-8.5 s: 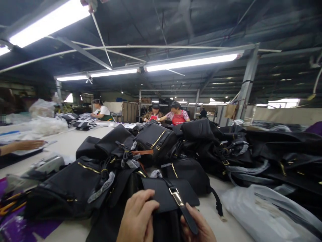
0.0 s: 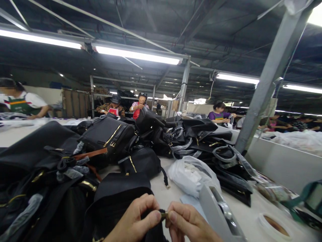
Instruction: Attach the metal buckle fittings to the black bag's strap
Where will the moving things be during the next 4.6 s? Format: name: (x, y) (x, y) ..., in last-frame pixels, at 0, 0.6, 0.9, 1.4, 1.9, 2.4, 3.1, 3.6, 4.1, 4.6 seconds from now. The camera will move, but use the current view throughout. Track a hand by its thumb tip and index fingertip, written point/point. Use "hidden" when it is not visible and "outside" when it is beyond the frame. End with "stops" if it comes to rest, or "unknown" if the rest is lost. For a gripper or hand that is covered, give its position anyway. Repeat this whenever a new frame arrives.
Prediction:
left hand: (161, 212)/(155, 220) (164, 201)/(154, 214) (163, 201)/(153, 213) (161, 201)/(155, 212) (160, 201)/(154, 212) (159, 203)/(154, 213) (160, 207)/(154, 219) (159, 205)/(151, 217) (159, 207)/(151, 219) (159, 208)/(151, 219)
right hand: (167, 210)/(168, 229) (160, 206)/(162, 210) (166, 201)/(163, 208) (164, 207)/(159, 211) (160, 205)/(158, 216) (165, 204)/(159, 201) (166, 200)/(164, 211) (167, 211)/(159, 210) (171, 201)/(165, 203) (168, 211)/(160, 208)

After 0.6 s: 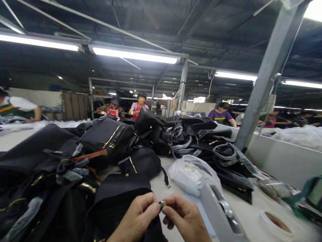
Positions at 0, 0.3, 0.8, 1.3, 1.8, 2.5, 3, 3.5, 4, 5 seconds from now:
left hand: (163, 202)/(154, 215) (163, 202)/(153, 214) (161, 201)/(155, 212) (160, 201)/(154, 213) (159, 203)/(154, 214) (159, 208)/(154, 220) (158, 206)/(151, 218) (159, 208)/(151, 220) (158, 209)/(152, 220) (155, 208)/(151, 218)
right hand: (160, 207)/(162, 211) (165, 202)/(163, 209) (164, 207)/(160, 212) (160, 206)/(159, 217) (164, 205)/(159, 201) (165, 201)/(165, 212) (167, 212)/(159, 211) (171, 202)/(165, 204) (168, 211)/(160, 209) (181, 211)/(174, 217)

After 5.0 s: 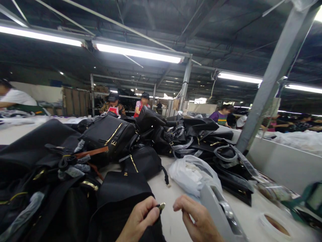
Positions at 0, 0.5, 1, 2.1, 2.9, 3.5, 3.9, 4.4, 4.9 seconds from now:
left hand: (157, 206)/(153, 217) (155, 211)/(155, 225) (159, 213)/(160, 218) (157, 217)/(162, 219) (158, 216)/(161, 217) (151, 212)/(153, 223) (154, 214)/(152, 225) (157, 210)/(149, 221) (152, 211)/(150, 224)
right hand: (183, 210)/(176, 216) (169, 207)/(164, 210) (173, 209)/(171, 223) (165, 215)/(169, 219) (169, 212)/(170, 222) (168, 215)/(171, 222) (168, 216)/(169, 228) (168, 217)/(166, 229) unknown

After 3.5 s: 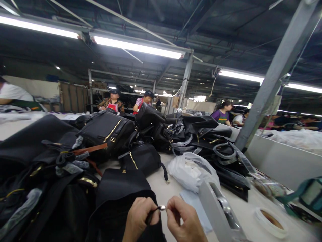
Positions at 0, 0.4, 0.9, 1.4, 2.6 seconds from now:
black flap backpack with gold fittings: (123, 207) (122, 207) (123, 207) (123, 207) (124, 217)
left hand: (151, 208)/(153, 218) (154, 210)/(152, 221) (157, 206)/(148, 217) (152, 208)/(150, 220) (152, 200)/(147, 217)
right hand: (167, 211)/(170, 218) (167, 212)/(168, 224) (167, 213)/(165, 225) unknown

